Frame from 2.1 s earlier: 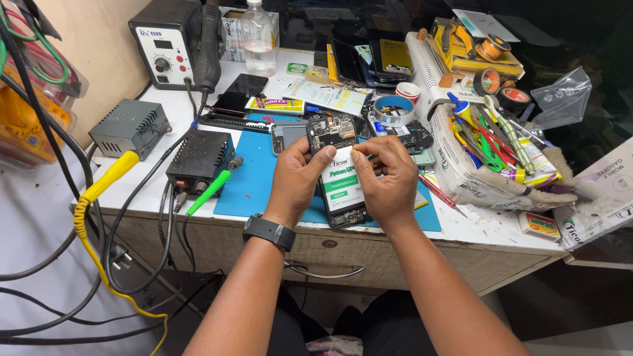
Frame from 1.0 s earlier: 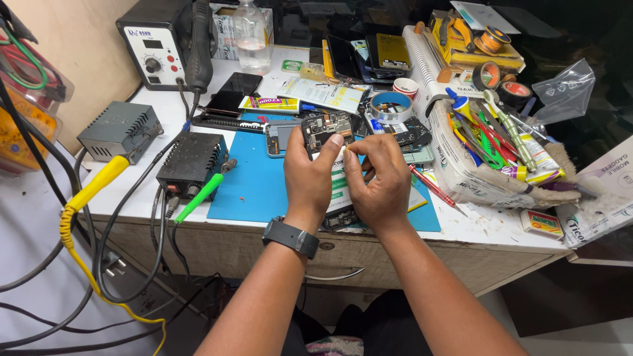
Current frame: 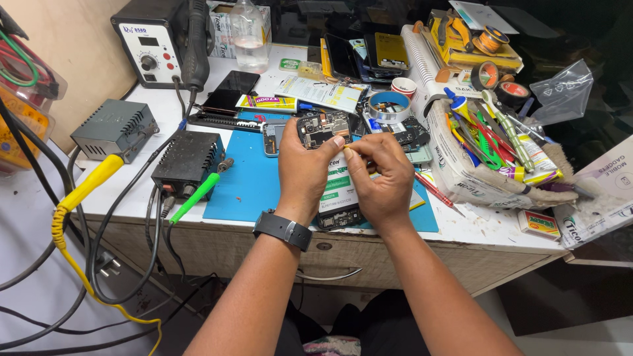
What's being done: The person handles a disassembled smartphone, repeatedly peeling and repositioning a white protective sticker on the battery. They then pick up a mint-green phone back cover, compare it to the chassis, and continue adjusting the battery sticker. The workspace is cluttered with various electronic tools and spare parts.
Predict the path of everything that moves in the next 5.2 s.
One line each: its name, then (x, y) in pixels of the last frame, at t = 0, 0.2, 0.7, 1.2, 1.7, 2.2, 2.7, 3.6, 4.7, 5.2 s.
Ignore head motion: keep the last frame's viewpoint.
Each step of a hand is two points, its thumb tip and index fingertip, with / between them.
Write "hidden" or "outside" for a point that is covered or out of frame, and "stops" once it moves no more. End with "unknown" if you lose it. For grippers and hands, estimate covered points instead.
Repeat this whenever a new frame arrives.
opened smartphone chassis with white-labelled battery: (332, 171) (332, 171) (331, 171) (322, 180) (321, 182) (321, 183) (322, 183) (330, 182) (333, 194) (334, 194)
silver phone battery with yellow edges: (415, 201) (415, 201) (415, 201) (415, 201) (415, 201) (415, 201) (387, 192) hidden (421, 203) (421, 203)
left hand: (341, 138)/(324, 122) (341, 137)/(324, 121) (337, 140)/(321, 122) (325, 148)/(310, 134) (324, 151)/(310, 137) (325, 150)/(311, 137) (326, 152)/(312, 138) (327, 148)/(322, 136) (336, 158)/(331, 144) (338, 159)/(331, 145)
right hand: (348, 152)/(348, 149) (353, 150)/(354, 149) (354, 150)/(355, 151) (356, 149)/(353, 150) (389, 170)/(389, 166) (436, 168)/(407, 143) (399, 184)/(408, 166) (342, 168)/(344, 144) (346, 174)/(354, 152) (354, 171)/(356, 151)

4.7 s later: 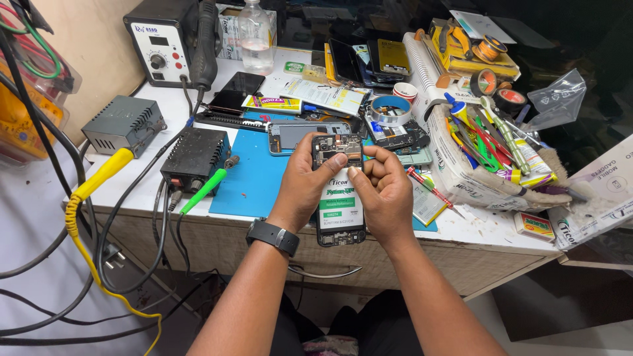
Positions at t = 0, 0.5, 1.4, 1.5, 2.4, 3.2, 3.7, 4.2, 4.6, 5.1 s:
opened smartphone chassis with white-labelled battery: (339, 190) (340, 190) (317, 171) (316, 168) (316, 166) (319, 163) (321, 163) (348, 139) (358, 133) (359, 133)
left hand: (344, 155)/(339, 142) (345, 156)/(339, 143) (307, 137)/(295, 126) (302, 134)/(289, 123) (296, 132)/(290, 122) (293, 133)/(290, 115) (302, 132)/(298, 117) (338, 172)/(320, 114) (337, 176)/(348, 139) (335, 174)/(345, 140)
right hand: (352, 171)/(361, 150) (360, 168)/(362, 149) (346, 207)/(344, 139) (346, 208)/(340, 140) (344, 197)/(329, 163) (345, 196)/(330, 165) (349, 195)/(334, 167) (362, 179)/(358, 149) stops

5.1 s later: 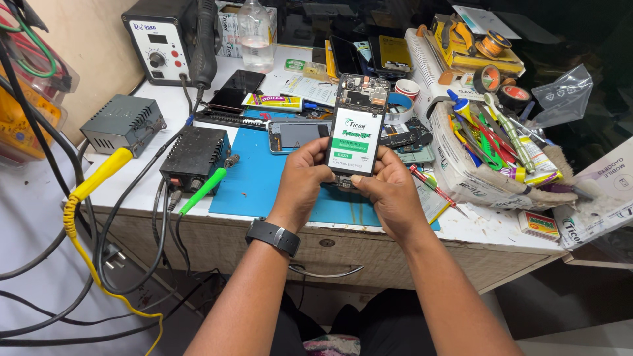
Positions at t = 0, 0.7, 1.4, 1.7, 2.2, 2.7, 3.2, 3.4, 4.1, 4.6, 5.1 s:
opened smartphone chassis with white-labelled battery: (357, 133) (360, 134) (358, 133) (358, 133) (356, 136) (344, 147) (363, 173) stops
left hand: (333, 174)/(344, 140) (331, 171)/(342, 144) (332, 171)/(342, 147) (331, 172)/(342, 150) (329, 173)/(340, 156) (340, 159)/(346, 149) (359, 185)/(364, 177) (360, 186)/(365, 179) (361, 191)/(365, 182) stops
right hand: (356, 178)/(358, 148) (351, 179)/(354, 148) (355, 176)/(352, 147) (355, 178)/(353, 147) (356, 180)/(352, 151) (359, 189)/(347, 155) (389, 162)/(384, 154) (389, 162)/(383, 159) (387, 162)/(382, 163) (389, 161)/(383, 164) (393, 161)/(384, 161)

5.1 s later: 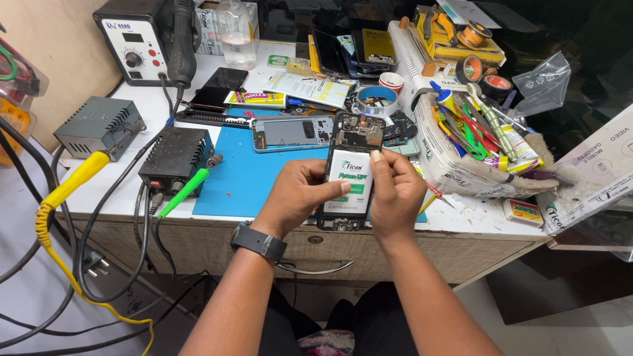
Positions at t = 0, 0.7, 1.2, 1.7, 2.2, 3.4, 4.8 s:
opened smartphone chassis with white-labelled battery: (350, 172) (352, 175) (352, 179) (352, 178) (351, 184) (342, 166) (334, 154)
left hand: (348, 187)/(351, 179) (347, 191)/(350, 181) (346, 194)/(351, 184) (345, 194)/(350, 182) (346, 197)/(350, 190) (337, 176)/(342, 169) (330, 166)/(335, 161)
right hand: (377, 156)/(368, 156) (377, 164)/(372, 162) (379, 163)/(379, 170) (379, 166)/(369, 159) (380, 170)/(366, 155) (360, 177)/(354, 151) (353, 201)/(347, 143)

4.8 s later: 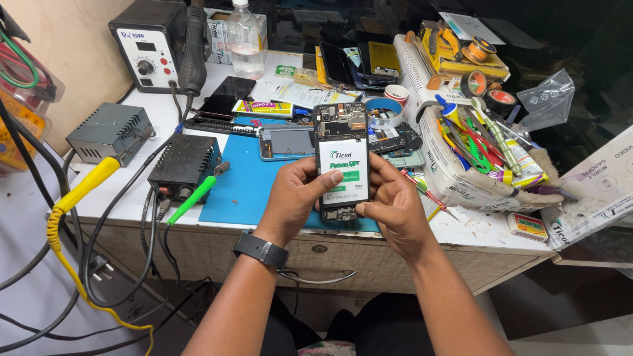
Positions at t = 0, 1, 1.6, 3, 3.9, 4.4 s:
opened smartphone chassis with white-labelled battery: (342, 162) (341, 162) (337, 158) (332, 190) (342, 203) (342, 203)
left hand: (338, 174)/(343, 168) (337, 173)/(342, 167) (334, 168)/(340, 162) (334, 174)/(338, 158) (349, 194)/(355, 173) (350, 193)/(356, 173)
right hand: (361, 208)/(355, 152) (363, 210)/(356, 151) (361, 203)/(353, 165) (363, 185)/(347, 174) (366, 188)/(356, 179) (367, 188)/(356, 179)

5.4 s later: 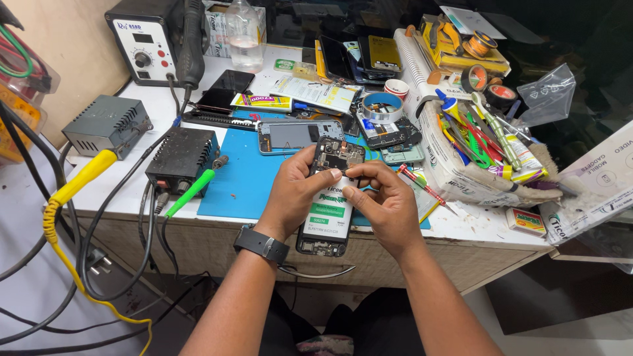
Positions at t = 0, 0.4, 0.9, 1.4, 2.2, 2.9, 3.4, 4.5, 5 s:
right hand: (346, 193)/(348, 176) (355, 188)/(363, 174) (355, 184)/(359, 176) (359, 181)/(361, 172) (359, 181)/(365, 173) (359, 181)/(374, 167) (361, 183)/(364, 175) (367, 180)/(370, 157) (354, 183)/(350, 174)

